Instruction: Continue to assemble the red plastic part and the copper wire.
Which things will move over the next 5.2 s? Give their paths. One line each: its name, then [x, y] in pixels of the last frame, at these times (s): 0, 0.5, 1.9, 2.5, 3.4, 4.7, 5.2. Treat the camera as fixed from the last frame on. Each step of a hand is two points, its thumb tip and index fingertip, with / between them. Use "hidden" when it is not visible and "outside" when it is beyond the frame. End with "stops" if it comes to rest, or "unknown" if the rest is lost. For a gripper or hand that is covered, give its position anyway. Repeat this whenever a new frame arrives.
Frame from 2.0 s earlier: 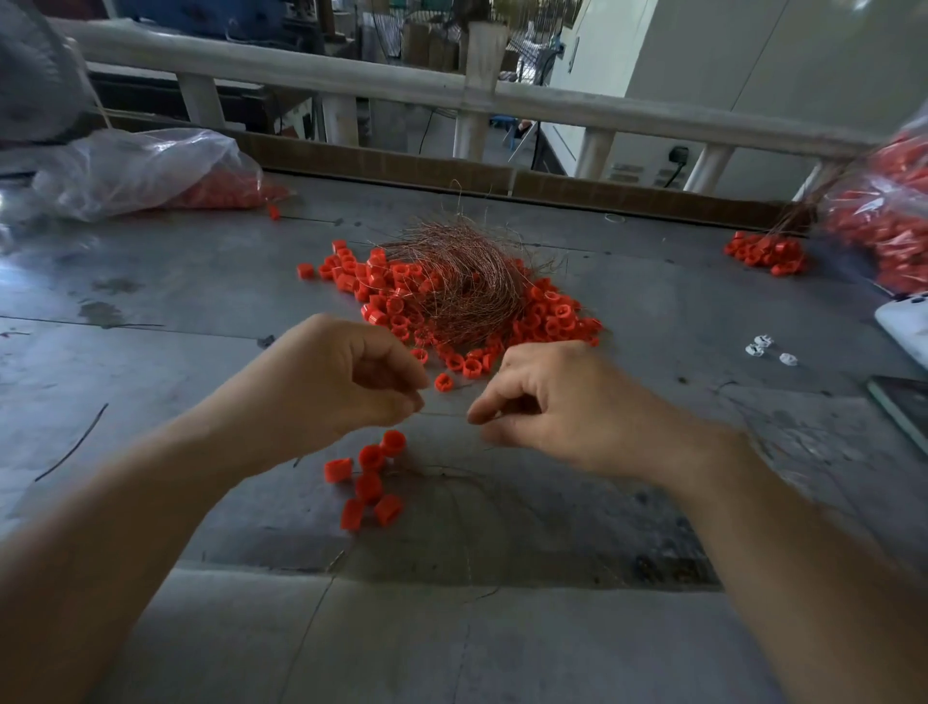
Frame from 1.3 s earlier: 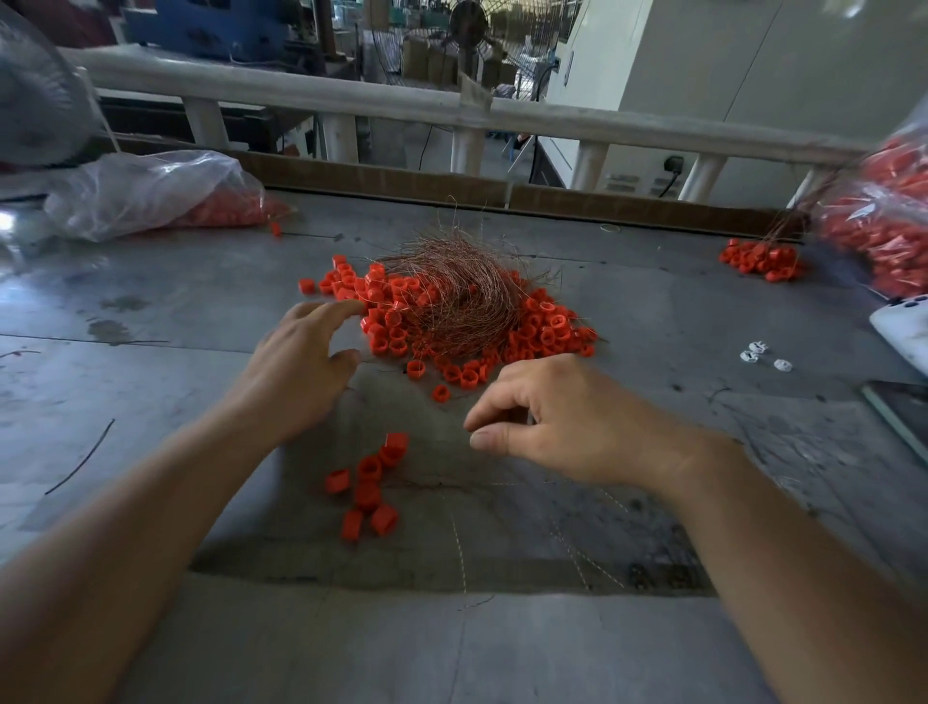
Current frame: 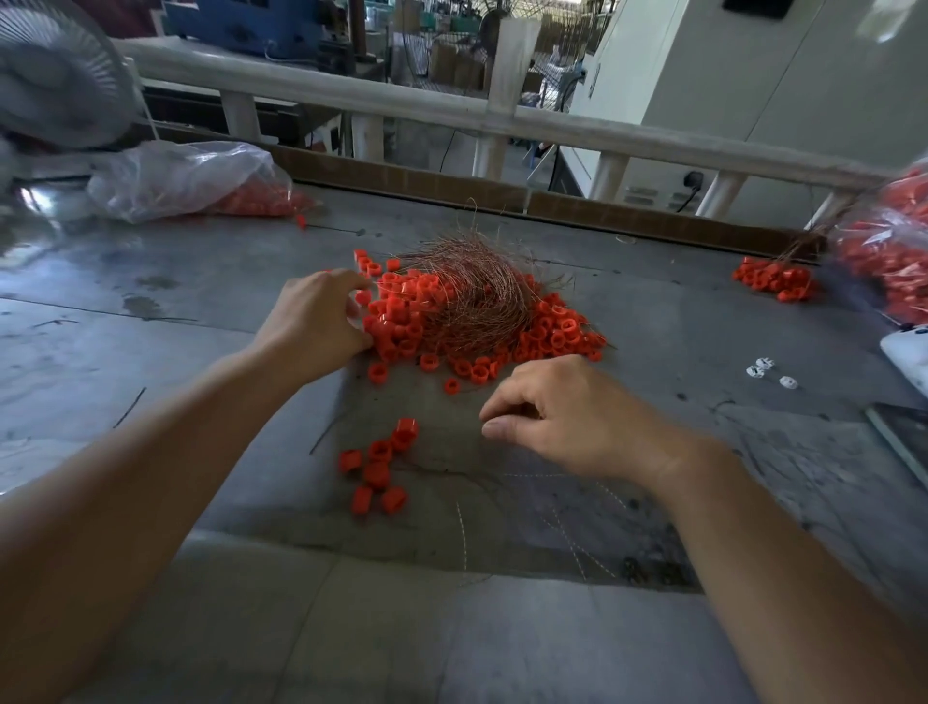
red plastic seal cap: hidden [428, 304] [446, 365] [448, 364] [437, 361] [454, 350] [453, 353]
small bunch of copper wires: [566, 530] [571, 473] [575, 472] [568, 472] [567, 474] [554, 473] [543, 474]
left hand: [364, 327]/[370, 278] [440, 311]/[431, 325] [458, 381]/[462, 362] [458, 383]/[473, 358] [456, 396]/[454, 350] [444, 376]/[477, 335] [434, 375]/[475, 344]
right hand: [472, 422]/[469, 419] [508, 374]/[515, 385] [515, 304]/[516, 241] [478, 353]/[472, 346] [470, 353]/[467, 345] [467, 362]/[469, 355] [461, 366]/[466, 361]

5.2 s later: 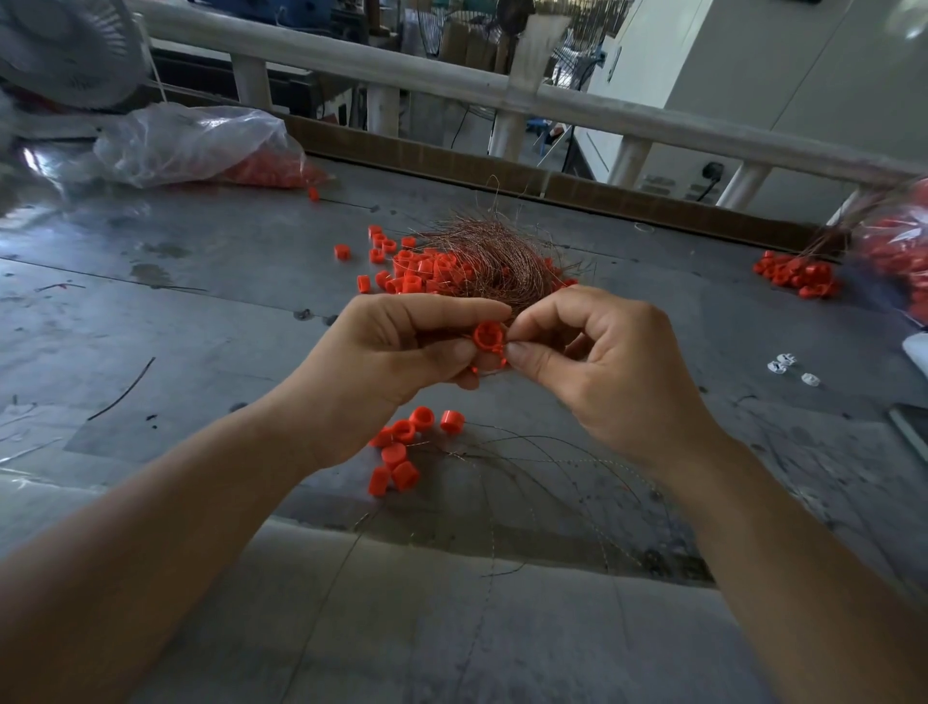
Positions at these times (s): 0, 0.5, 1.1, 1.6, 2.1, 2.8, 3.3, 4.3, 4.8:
red plastic seal insert: hidden hidden hidden hidden hidden [535, 330] [526, 334] [496, 344] [490, 347]
small bunch of copper wires: [580, 464] [592, 470] [600, 473] [609, 465] [609, 465] [609, 465] [609, 465] hidden hidden
thin copper wire: hidden hidden [528, 413] [535, 422] [535, 426] [529, 426] [531, 429] [524, 435] [524, 437]
left hand: [468, 358]/[513, 326] [468, 358]/[514, 316] [484, 374]/[524, 342] [471, 363]/[508, 334] [468, 369]/[507, 336] [474, 373]/[499, 349] [478, 373]/[504, 352] [472, 367]/[505, 337] [477, 372]/[495, 337]
right hand: [494, 349]/[502, 344] [508, 345]/[496, 327] [483, 382]/[513, 343] [621, 342]/[608, 290] [584, 354]/[573, 319] [528, 323]/[510, 319] [518, 338]/[509, 315] [479, 365]/[482, 323] [477, 363]/[479, 322]

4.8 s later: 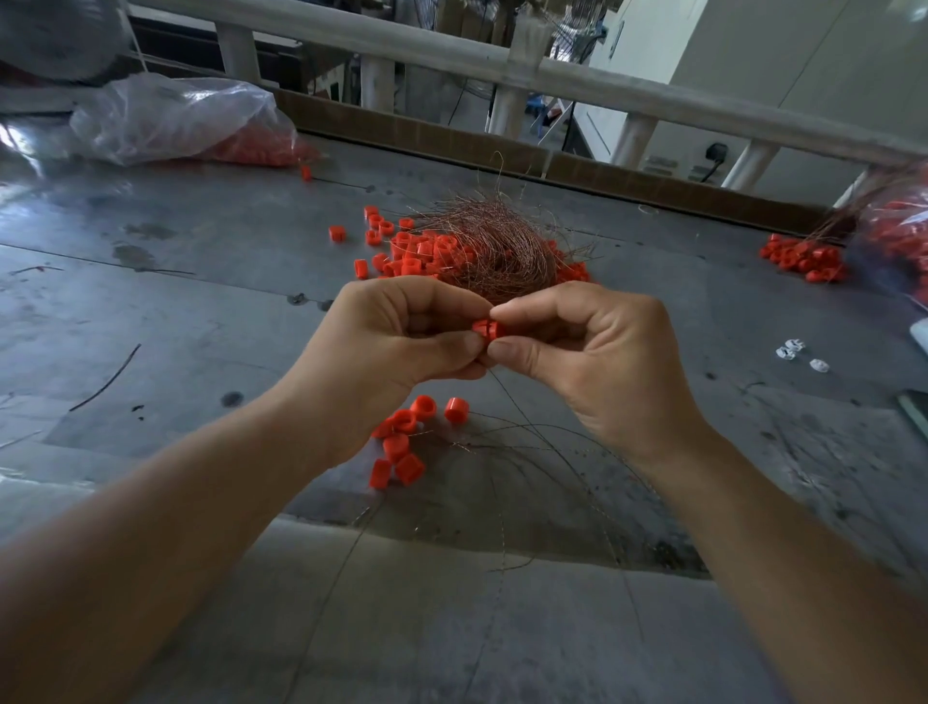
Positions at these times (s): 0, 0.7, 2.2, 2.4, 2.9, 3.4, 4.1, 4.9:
red plastic seal cap: [483, 329] [490, 333] [501, 362] [504, 347] [510, 344] [515, 332] hidden hidden
thin copper wire: [531, 424] [535, 427] [556, 458] [558, 453] [551, 449] [539, 441] [541, 450] [470, 346]
left hand: [481, 356]/[499, 318] [489, 354]/[506, 322] [526, 388]/[522, 278] [549, 388]/[520, 263] [507, 360]/[507, 264] [528, 339]/[516, 271] [538, 371]/[537, 263] [446, 335]/[458, 319]
right hand: [480, 346]/[483, 302] [481, 351]/[483, 308] [477, 373]/[477, 367] [476, 364]/[475, 351] [486, 365]/[482, 301] [478, 336]/[487, 340] [463, 348]/[474, 351] [481, 369]/[481, 369]

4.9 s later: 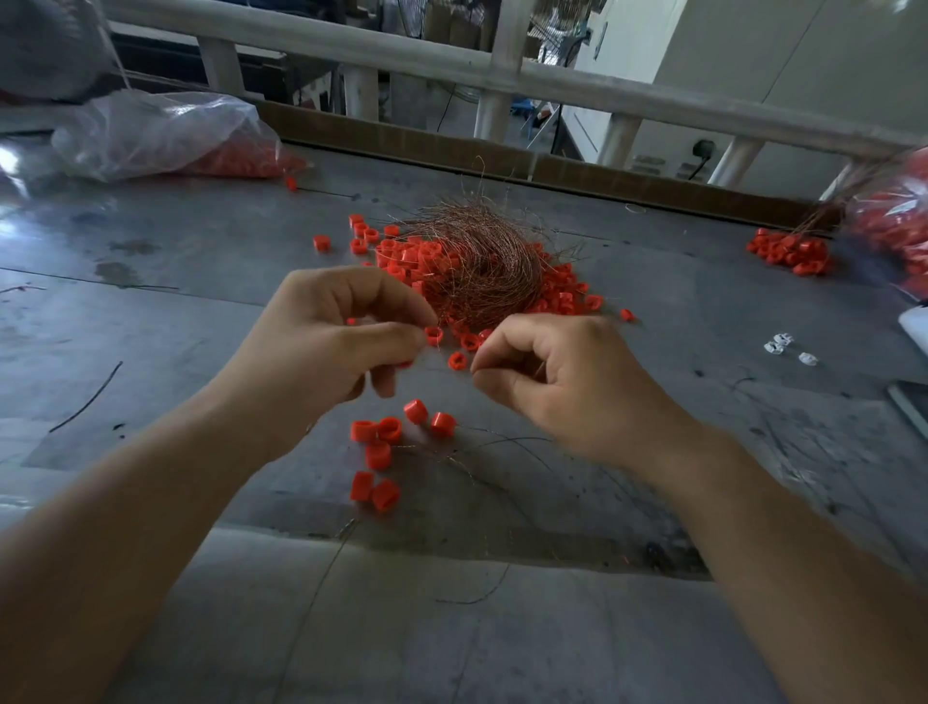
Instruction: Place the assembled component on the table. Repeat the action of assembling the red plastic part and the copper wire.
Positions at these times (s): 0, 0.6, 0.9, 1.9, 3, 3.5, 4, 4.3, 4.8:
red plastic seal cap: hidden [379, 348] [382, 345] [437, 340] [458, 333] [453, 334] [450, 340] [451, 343] [458, 348]
small bunch of copper wires: hidden [576, 503] [592, 498] [602, 479] [596, 472] [580, 466] stops
thin copper wire: [452, 356] [478, 505] [478, 505] [478, 505] hidden hidden hidden hidden hidden
left hand: [428, 345]/[438, 330] [362, 317]/[361, 298] [391, 347]/[386, 330] [447, 358]/[465, 332] [492, 391]/[501, 325] [468, 378]/[483, 328] [486, 377]/[469, 334] [485, 383]/[477, 338] [498, 414]/[491, 345]
right hand: [465, 378]/[465, 378] [473, 389]/[484, 393] [493, 368]/[502, 376] [533, 292]/[523, 280] [535, 299]/[525, 299] [506, 314]/[500, 316] [461, 351]/[466, 367] [461, 351]/[472, 369] [467, 353]/[478, 374]

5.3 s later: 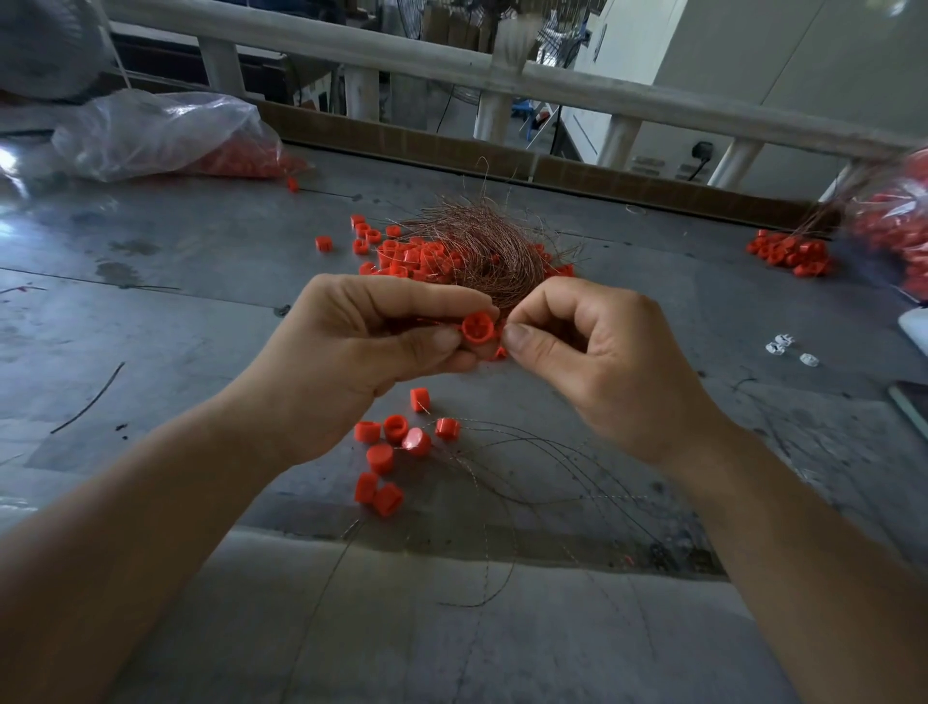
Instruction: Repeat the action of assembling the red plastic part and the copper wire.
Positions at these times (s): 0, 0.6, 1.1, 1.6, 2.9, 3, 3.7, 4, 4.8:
red plastic seal cap: [477, 328] [478, 328] [473, 324] [473, 325] [470, 330] [473, 332] [464, 339] [461, 340] [467, 345]
red plastic seal insert: hidden hidden hidden hidden [568, 300] [556, 301] [502, 315] [476, 340] hidden
left hand: [458, 351]/[499, 304] [458, 353]/[501, 309] [455, 349]/[497, 305] [452, 351]/[493, 313] [457, 353]/[490, 322] [455, 355]/[494, 327] [453, 360]/[490, 336] [456, 363]/[477, 333] [459, 362]/[493, 330]
right hand: [490, 327]/[496, 354] [489, 330]/[497, 354] [498, 327]/[498, 351] [489, 353]/[515, 318] [566, 289]/[560, 296] [552, 287]/[546, 294] [497, 323]/[487, 304] [458, 359]/[456, 321] [462, 358]/[462, 308]

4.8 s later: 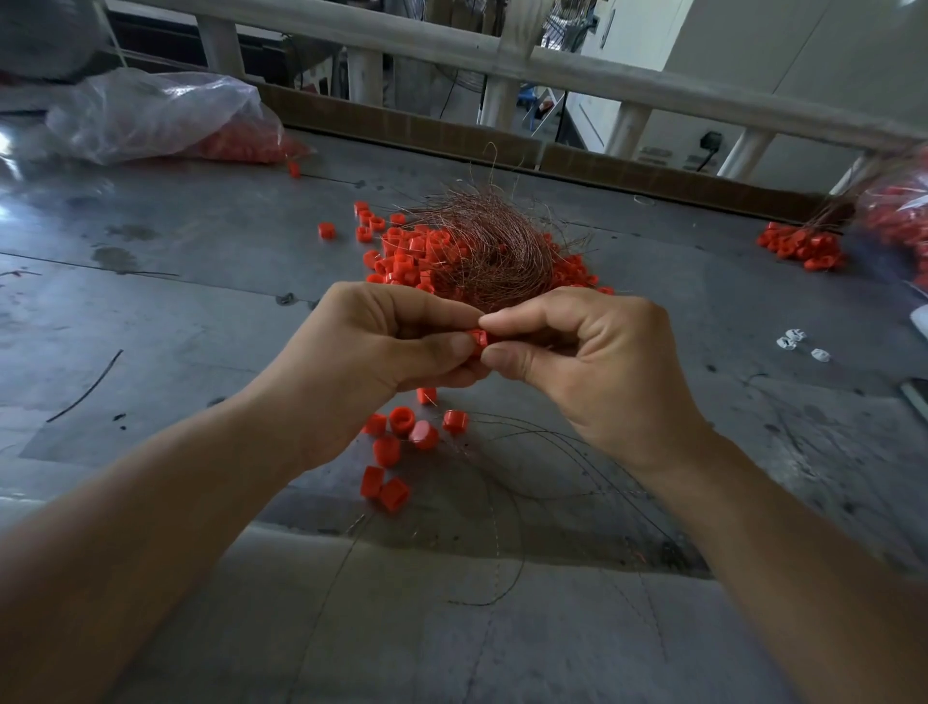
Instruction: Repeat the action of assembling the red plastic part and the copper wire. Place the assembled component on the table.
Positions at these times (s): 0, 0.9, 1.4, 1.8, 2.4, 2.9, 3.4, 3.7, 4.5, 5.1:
red plastic seal cap: [478, 340] [482, 349] hidden hidden hidden hidden [408, 403] stops
red plastic seal cap: hidden hidden hidden hidden hidden hidden hidden hidden [392, 329] [489, 355]
small bunch of copper wires: [577, 454] [577, 454] hidden hidden hidden [598, 475] [623, 509] [615, 502] [617, 503] [618, 495]
left hand: [470, 357]/[506, 324] [470, 367]/[517, 340] [506, 356]/[511, 295] [505, 393]/[522, 282] [491, 369]/[503, 285] [450, 336]/[464, 294] [371, 300]/[399, 279] [395, 326]/[411, 282] [388, 312]/[398, 311] [492, 367]/[505, 341]
right hand: [472, 352]/[473, 300] [470, 359]/[473, 314] [443, 351]/[455, 357] [469, 379]/[463, 382] [445, 391]/[446, 313] [497, 357]/[503, 374] [489, 422]/[492, 437] [487, 412]/[497, 419] [487, 409]/[494, 415] [488, 356]/[464, 285]

